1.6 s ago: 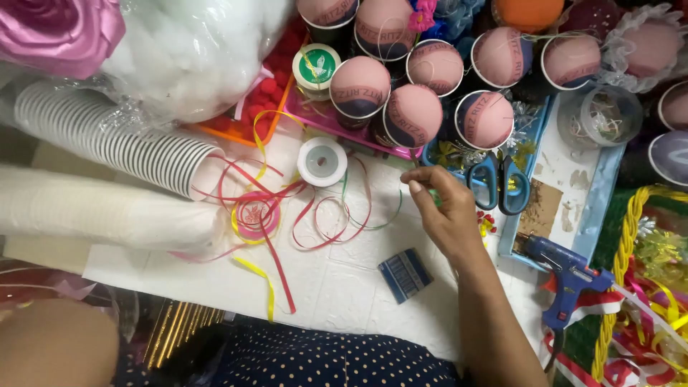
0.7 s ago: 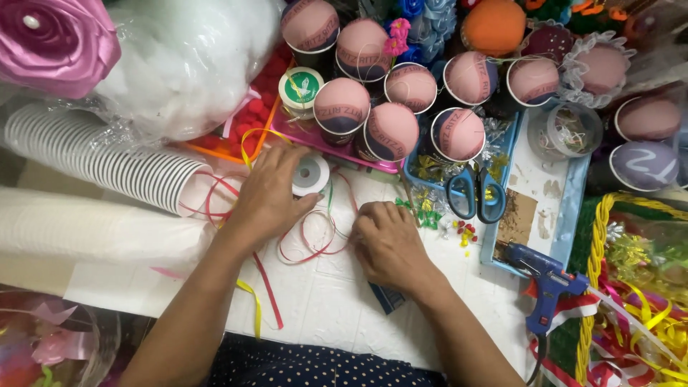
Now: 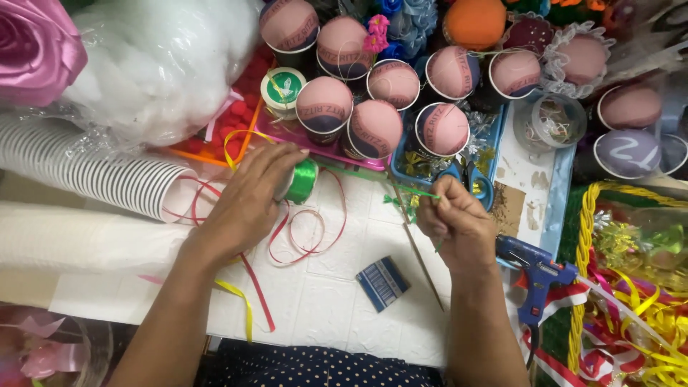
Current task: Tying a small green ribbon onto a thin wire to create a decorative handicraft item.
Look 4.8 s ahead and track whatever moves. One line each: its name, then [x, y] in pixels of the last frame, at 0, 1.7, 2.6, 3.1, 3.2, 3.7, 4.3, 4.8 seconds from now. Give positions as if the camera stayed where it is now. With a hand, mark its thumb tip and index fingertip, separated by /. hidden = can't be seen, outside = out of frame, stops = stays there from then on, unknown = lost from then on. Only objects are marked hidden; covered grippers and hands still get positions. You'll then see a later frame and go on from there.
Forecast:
thin green ribbon: [387, 183] [354, 200] [409, 158] [432, 139] [428, 153] [420, 147] [434, 148] [434, 150]
left hand: [270, 197]/[306, 155] outside/[310, 340] [390, 147]/[393, 144] [395, 188]/[402, 118] [399, 174]/[427, 109] [408, 138]/[423, 117] [426, 147]/[437, 129] [420, 141]/[424, 132]
right hand: [439, 202]/[438, 201] [384, 215]/[382, 219] [445, 175]/[432, 171] [454, 169]/[438, 173] [447, 177]/[435, 181] [439, 164]/[433, 168] [437, 155]/[431, 156] [449, 162]/[439, 160]

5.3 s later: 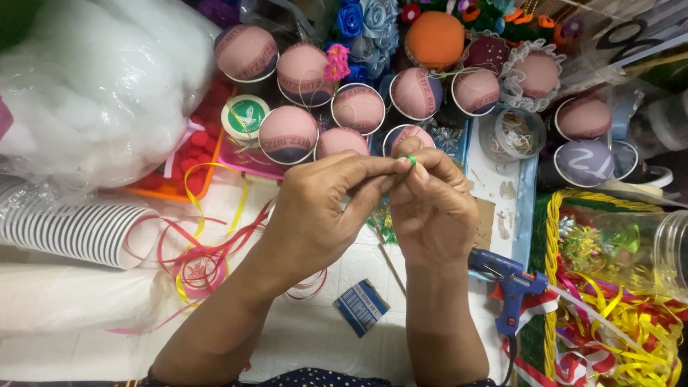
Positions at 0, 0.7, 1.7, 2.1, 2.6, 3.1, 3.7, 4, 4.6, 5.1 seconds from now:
thin green ribbon: [410, 160] [390, 167] [408, 184] [413, 178] [407, 186] [409, 182] [410, 183] [407, 182] [403, 177] [412, 184]
left hand: [390, 180]/[405, 160] [384, 182]/[384, 179] [397, 196]/[396, 202] [395, 194]/[394, 205] [398, 199]/[405, 194] [396, 196]/[407, 183] [402, 204]/[411, 187] [400, 193]/[408, 187] [389, 187]/[410, 193] [398, 200]/[391, 227]
right hand: [416, 175]/[410, 166] [441, 170]/[417, 149] [431, 166]/[411, 186] [412, 176]/[410, 177] [427, 170]/[420, 182] [428, 164]/[414, 173] [432, 160]/[418, 173] [423, 163]/[412, 179] [455, 163]/[419, 159] [421, 185]/[405, 179]

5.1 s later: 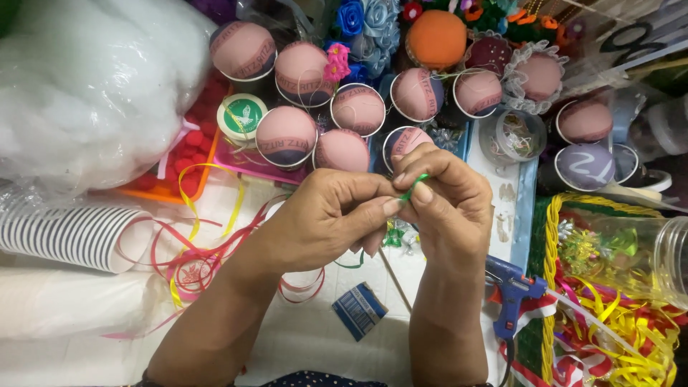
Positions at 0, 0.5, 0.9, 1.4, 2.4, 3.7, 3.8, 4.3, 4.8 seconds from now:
thin green ribbon: [412, 188] [405, 182] [402, 185] [392, 189] [383, 189] [408, 190] [408, 190] [396, 188] [374, 186]
left hand: [397, 204]/[390, 231] [398, 205]/[395, 187] [387, 193]/[387, 205] [375, 184]/[393, 185] [376, 193]/[391, 187] [407, 204]/[412, 203] [404, 198]/[408, 209] [387, 191]/[406, 191] [372, 181]/[398, 175]
right hand: [421, 189]/[404, 183] [415, 170]/[410, 176] [410, 176]/[408, 179] [393, 185]/[394, 187] [399, 189]/[397, 183] [432, 178]/[427, 177] [433, 179]/[428, 178] [424, 188]/[420, 186] [385, 201]/[383, 201]

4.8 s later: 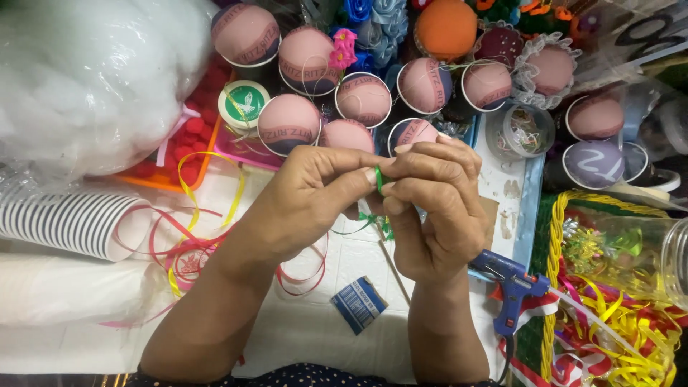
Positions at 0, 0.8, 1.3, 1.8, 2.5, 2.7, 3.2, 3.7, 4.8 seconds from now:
thin green ribbon: [380, 178] [370, 161] [376, 170] [388, 190] [392, 194] [387, 191] [404, 187] [394, 197] [407, 184]
left hand: [377, 173]/[404, 168] [378, 173]/[373, 201] [383, 180]/[398, 165] [393, 199]/[412, 136] [385, 181]/[410, 157] [383, 173]/[404, 152] [385, 179]/[402, 157] [390, 176]/[404, 211] [400, 190]/[404, 193]
right hand: [391, 194]/[389, 194] [379, 209]/[369, 194] [407, 181]/[403, 161] [404, 191]/[386, 176] [414, 180]/[403, 184] [407, 178]/[398, 184] [432, 173]/[419, 181] [415, 182]/[401, 187] [446, 180]/[419, 164]

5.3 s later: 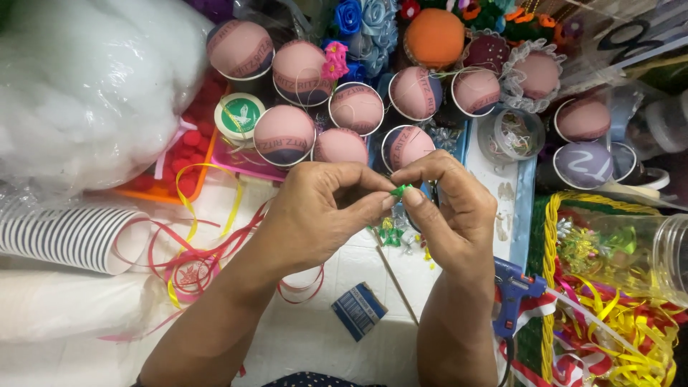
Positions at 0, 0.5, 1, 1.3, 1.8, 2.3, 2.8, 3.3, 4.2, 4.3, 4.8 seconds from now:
left hand: [392, 198]/[399, 201] [397, 199]/[400, 203] [399, 202]/[395, 211] [395, 197]/[407, 201] [405, 220]/[408, 203] [400, 201]/[400, 210] [399, 200]/[394, 215] [398, 206]/[393, 218] [401, 206]/[393, 219] [398, 203]/[392, 217] [398, 210]/[402, 207]
right hand: [409, 190]/[398, 179] [408, 185]/[403, 188] [414, 192]/[402, 174] [428, 180]/[419, 186] [422, 175]/[420, 190] [441, 180]/[423, 170] [415, 194]/[408, 181] [413, 196]/[407, 188] [416, 182]/[413, 181] [414, 183]/[411, 178] [417, 186]/[412, 190]

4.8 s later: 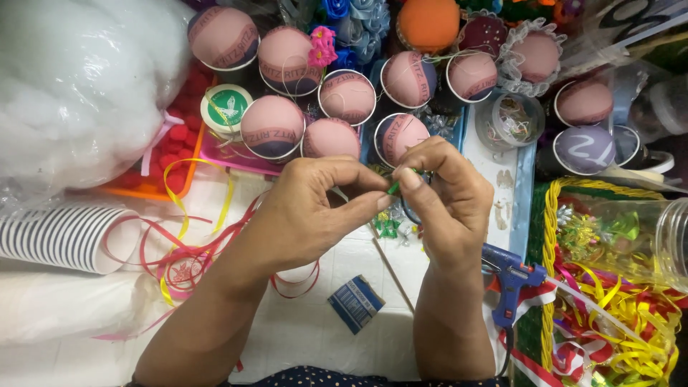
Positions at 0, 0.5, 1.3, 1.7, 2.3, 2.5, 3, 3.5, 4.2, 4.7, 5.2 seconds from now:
thin green ribbon: [393, 188] [392, 185] [399, 176] [392, 181] [397, 173] [396, 176] [394, 173] [388, 162] [417, 145] [419, 149] [421, 151]
left hand: [390, 198]/[394, 195] [392, 192]/[398, 195] [381, 179]/[385, 191] [371, 174]/[397, 157] [385, 181]/[380, 181] [385, 185]/[383, 186] [376, 173]/[377, 179] [367, 153]/[367, 159] [383, 173]/[393, 167] [397, 184]/[397, 187] [395, 185]/[405, 172]
right hand: [407, 173]/[403, 178] [407, 173]/[400, 174] [420, 168]/[417, 172] [421, 170]/[421, 172] [405, 175]/[404, 172] [405, 178]/[404, 176] [402, 186]/[397, 183] [395, 176]/[379, 173] [415, 174]/[405, 168] [407, 173]/[399, 164] [407, 172]/[398, 166]

